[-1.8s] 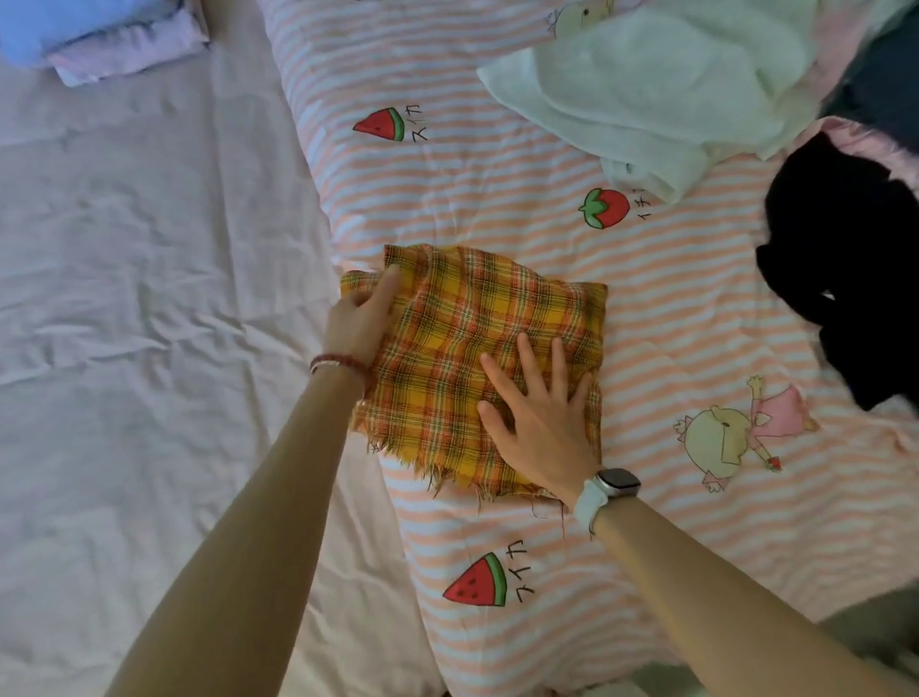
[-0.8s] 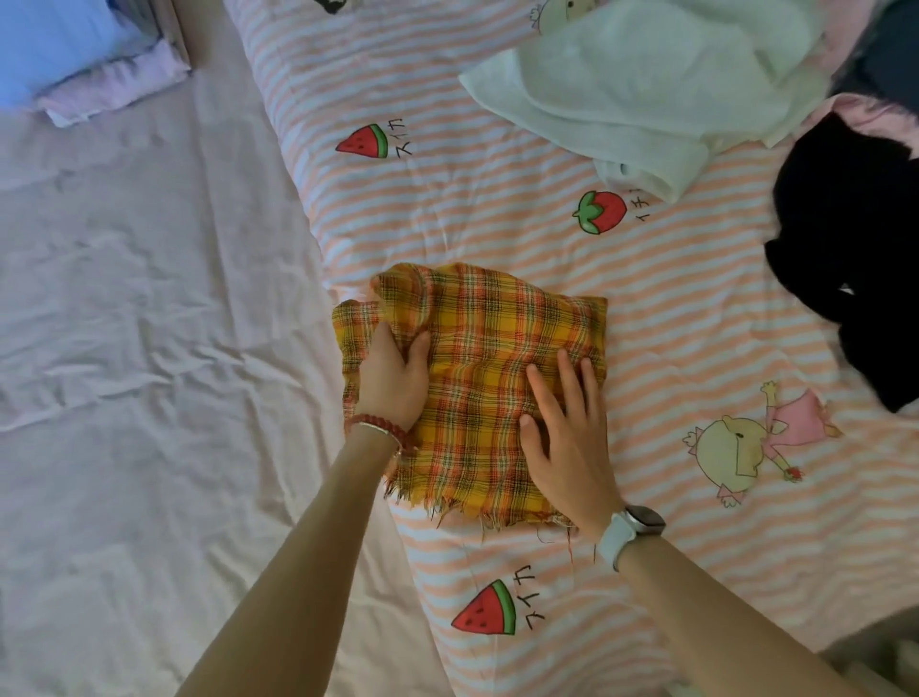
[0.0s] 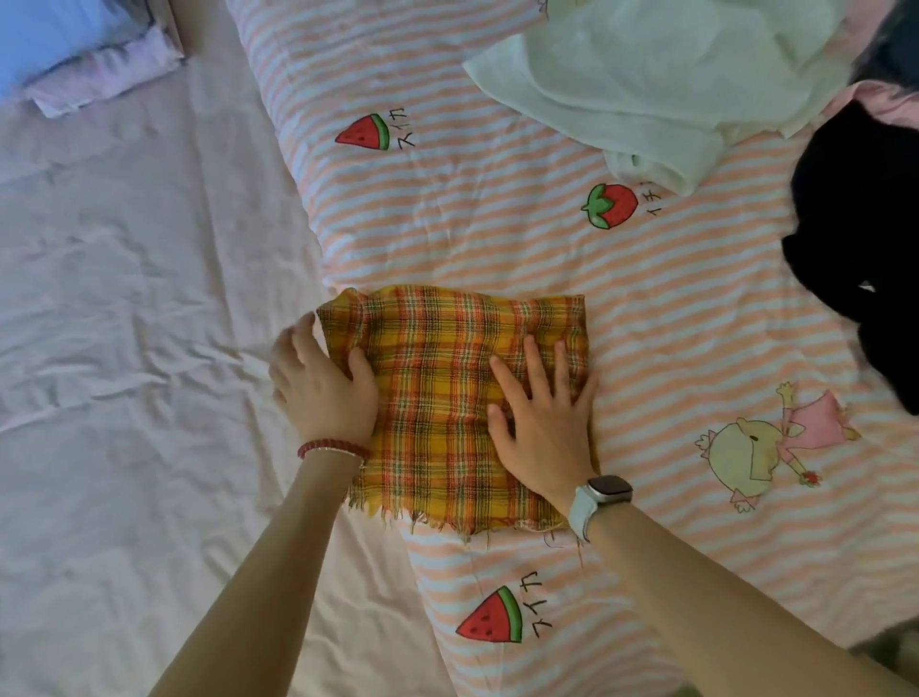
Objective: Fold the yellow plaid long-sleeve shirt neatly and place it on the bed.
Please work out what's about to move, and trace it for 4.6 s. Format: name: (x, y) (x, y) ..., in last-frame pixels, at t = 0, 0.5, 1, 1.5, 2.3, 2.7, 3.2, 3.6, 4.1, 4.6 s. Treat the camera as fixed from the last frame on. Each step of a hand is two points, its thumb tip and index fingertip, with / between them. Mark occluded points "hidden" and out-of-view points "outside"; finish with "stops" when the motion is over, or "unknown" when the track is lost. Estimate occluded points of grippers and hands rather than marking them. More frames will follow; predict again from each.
yellow plaid shirt: (459, 407) (470, 401) (464, 405) (461, 500) outside outside outside outside outside outside
left hand: (359, 350)/(325, 315) (441, 358)/(405, 307) (379, 358)/(352, 355) (337, 472)/(322, 474) outside outside outside outside outside outside
right hand: (493, 398)/(495, 351) (499, 352)/(506, 305) (560, 418)/(594, 380) (567, 464)/(587, 440) outside outside outside outside outside outside

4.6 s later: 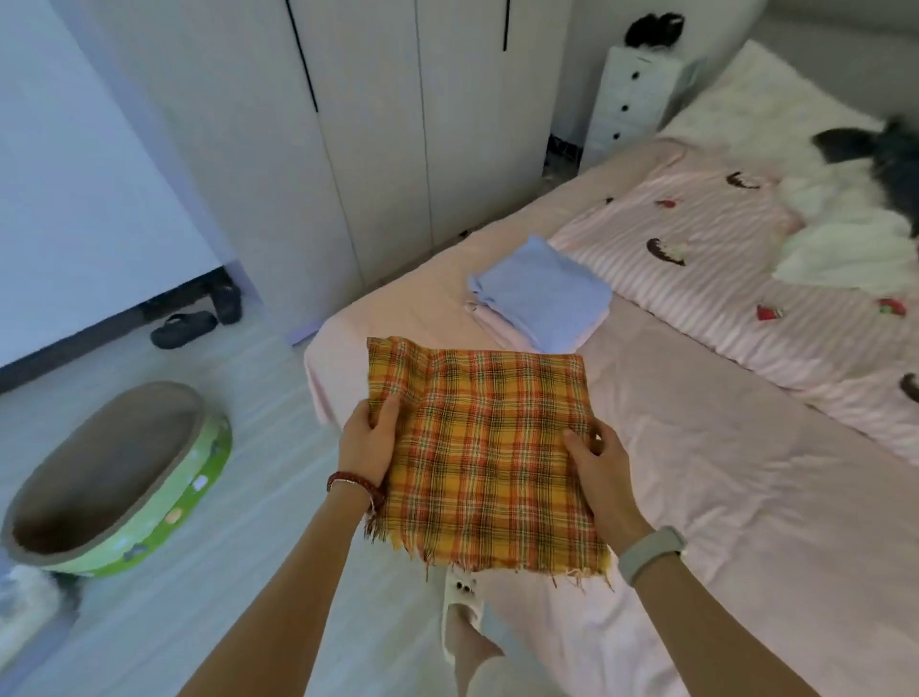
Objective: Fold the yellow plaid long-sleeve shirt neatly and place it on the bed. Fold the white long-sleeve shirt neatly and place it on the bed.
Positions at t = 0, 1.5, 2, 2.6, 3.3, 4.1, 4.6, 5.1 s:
yellow plaid shirt: (482, 457) (541, 275) (537, 296) stops
left hand: (397, 384)/(399, 393) (523, 232)/(524, 215) (544, 271)/(552, 257) (630, 313)/(644, 302) outside outside outside outside
right hand: (565, 419)/(576, 407) (586, 287)/(608, 275) (561, 277)/(581, 267) (705, 421)/(713, 417) outside unknown

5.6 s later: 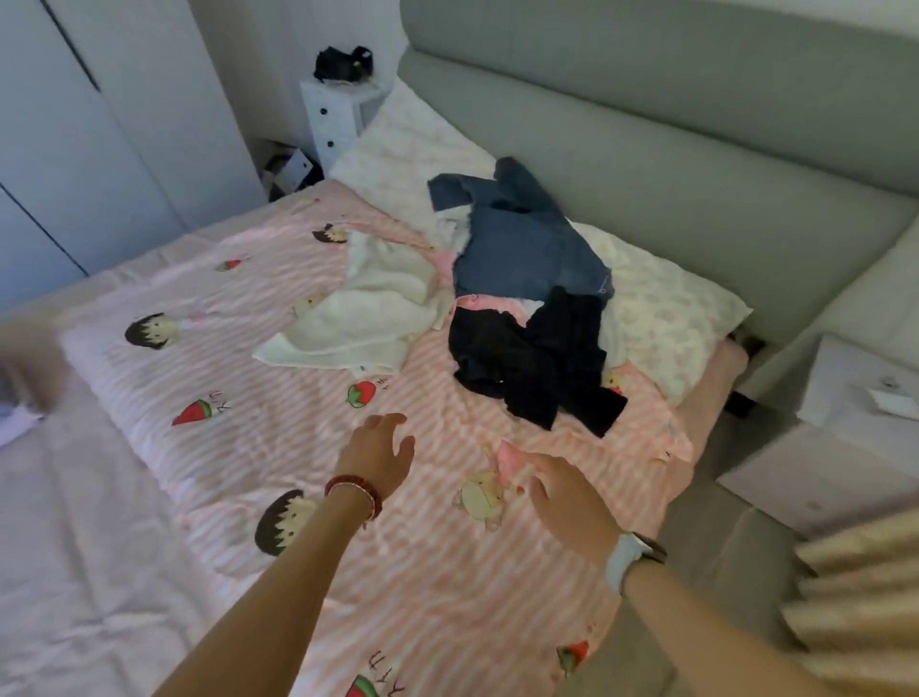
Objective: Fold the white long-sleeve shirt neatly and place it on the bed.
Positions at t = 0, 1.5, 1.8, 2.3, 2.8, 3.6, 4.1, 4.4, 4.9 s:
white long-sleeve shirt: (366, 309) (366, 309) (406, 467) (408, 487) (387, 506) (372, 509) (375, 517) (370, 499) (378, 506)
left hand: (408, 427)/(401, 408) (367, 471)/(347, 455) (399, 478)/(402, 473) (396, 483)/(374, 482) (284, 523)/(289, 524) (323, 535)/(287, 531) (283, 620)/(285, 626) (335, 557)/(330, 546) (423, 572)/(418, 592)
right hand: (528, 463)/(519, 448) (432, 497)/(436, 504) (415, 431)/(404, 406) (460, 467)/(447, 456) (450, 463)/(433, 459) (428, 550)/(414, 552) (457, 454)/(448, 450) (465, 430)/(452, 416) (496, 455)/(505, 453)

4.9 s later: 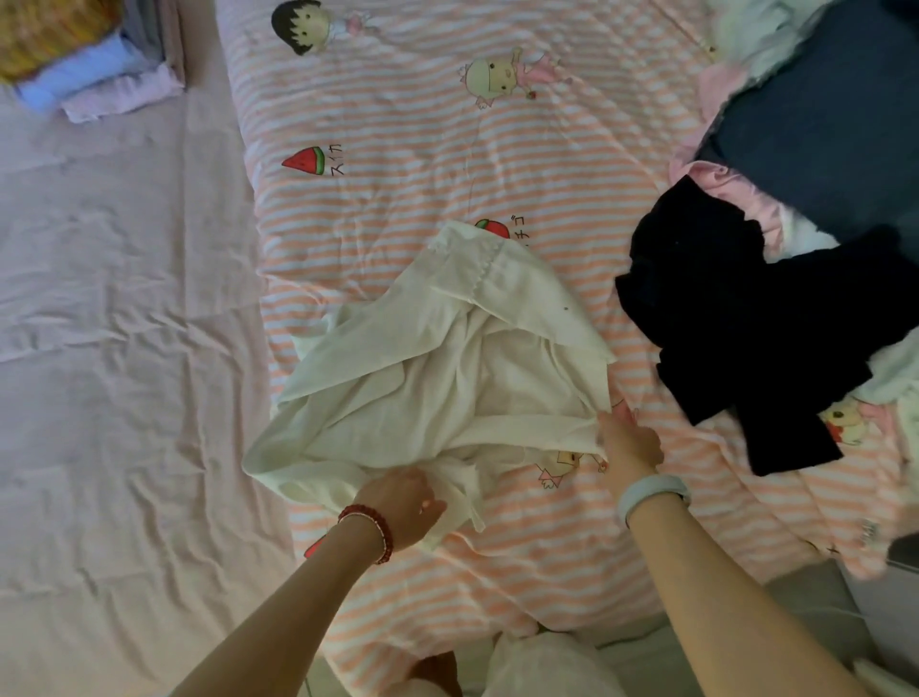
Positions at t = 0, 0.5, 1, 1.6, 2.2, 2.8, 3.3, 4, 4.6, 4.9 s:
white long-sleeve shirt: (438, 388) (445, 386) (444, 393) (487, 397) hidden hidden hidden hidden hidden hidden
left hand: (444, 492)/(431, 498) (452, 336)/(451, 315) (522, 345)/(518, 343) outside unknown
right hand: (603, 422)/(615, 421) (605, 359)/(604, 325) (528, 423)/(521, 420) (673, 176)/(682, 126) unknown

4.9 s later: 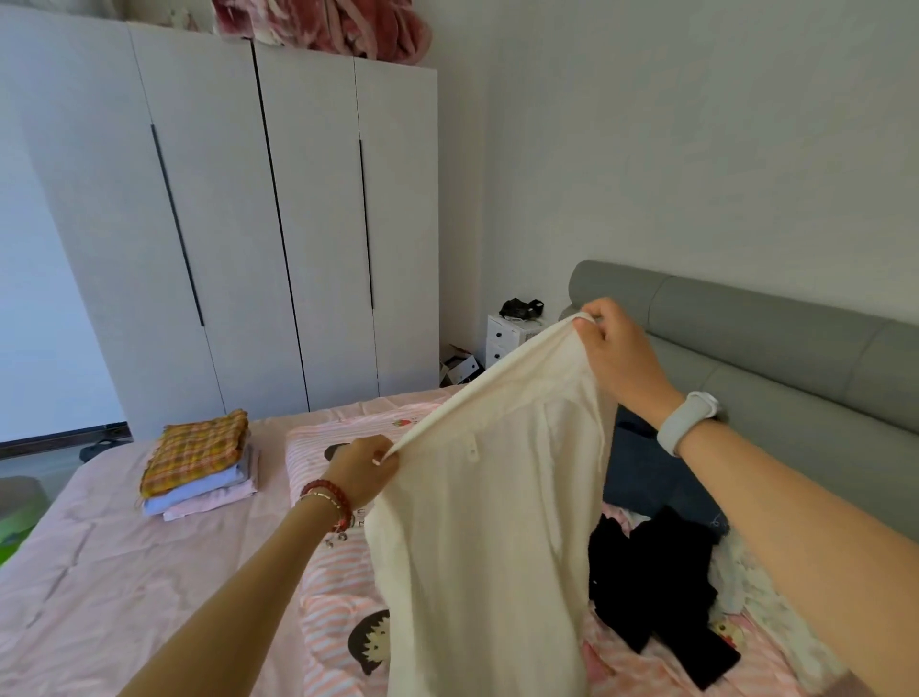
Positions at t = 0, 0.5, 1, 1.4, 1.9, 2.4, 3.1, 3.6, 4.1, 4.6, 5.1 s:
white long-sleeve shirt: (488, 525) (536, 518) (765, 448) outside (530, 497) (457, 612) (454, 619) (459, 632) (447, 635) (443, 636) (450, 667)
left hand: (390, 451)/(390, 462) (402, 382)/(418, 373) (501, 110)/(478, 137) (556, 179)/(576, 164) (420, 361)/(414, 363) (373, 556)/(351, 558) (298, 673)/(275, 668) outside outside outside outside
right hand: (580, 316)/(576, 320) (631, 328)/(616, 335) (799, 162)/(777, 158) (849, 154)/(832, 172) (533, 344)/(545, 356) (459, 527)/(455, 525) (454, 687)/(451, 696) outside outside outside outside

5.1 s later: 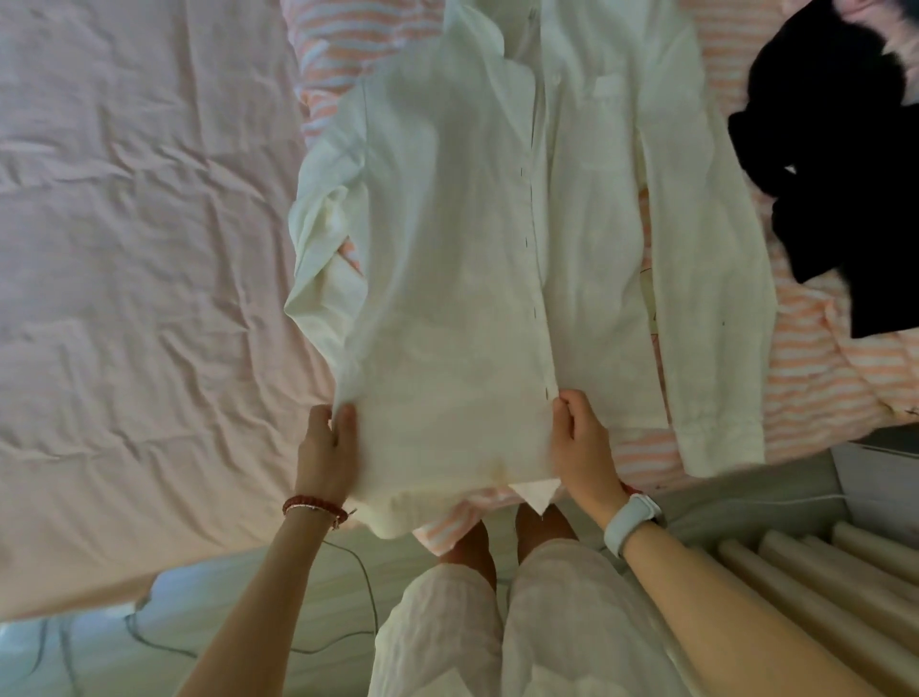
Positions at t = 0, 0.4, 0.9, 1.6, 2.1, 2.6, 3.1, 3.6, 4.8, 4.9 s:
white long-sleeve shirt: (528, 259) (529, 254) (534, 248) (533, 258) (559, 270) (572, 283) (553, 281) (544, 279) (529, 206) (530, 193)
left hand: (345, 405)/(342, 422) (432, 397)/(418, 358) (485, 387)/(483, 352) (535, 411)/(525, 410) (551, 415)/(563, 421) (617, 423)/(610, 438) (542, 456)/(539, 468) (520, 343)/(519, 337) outside outside
right hand: (552, 402)/(543, 409) (557, 413)/(549, 378) (645, 401)/(635, 390) (673, 410)/(672, 390) (774, 426)/(765, 431) (790, 426)/(799, 439) (747, 458)/(754, 439) (626, 338)/(610, 302) (542, 33)/(522, 24) outside

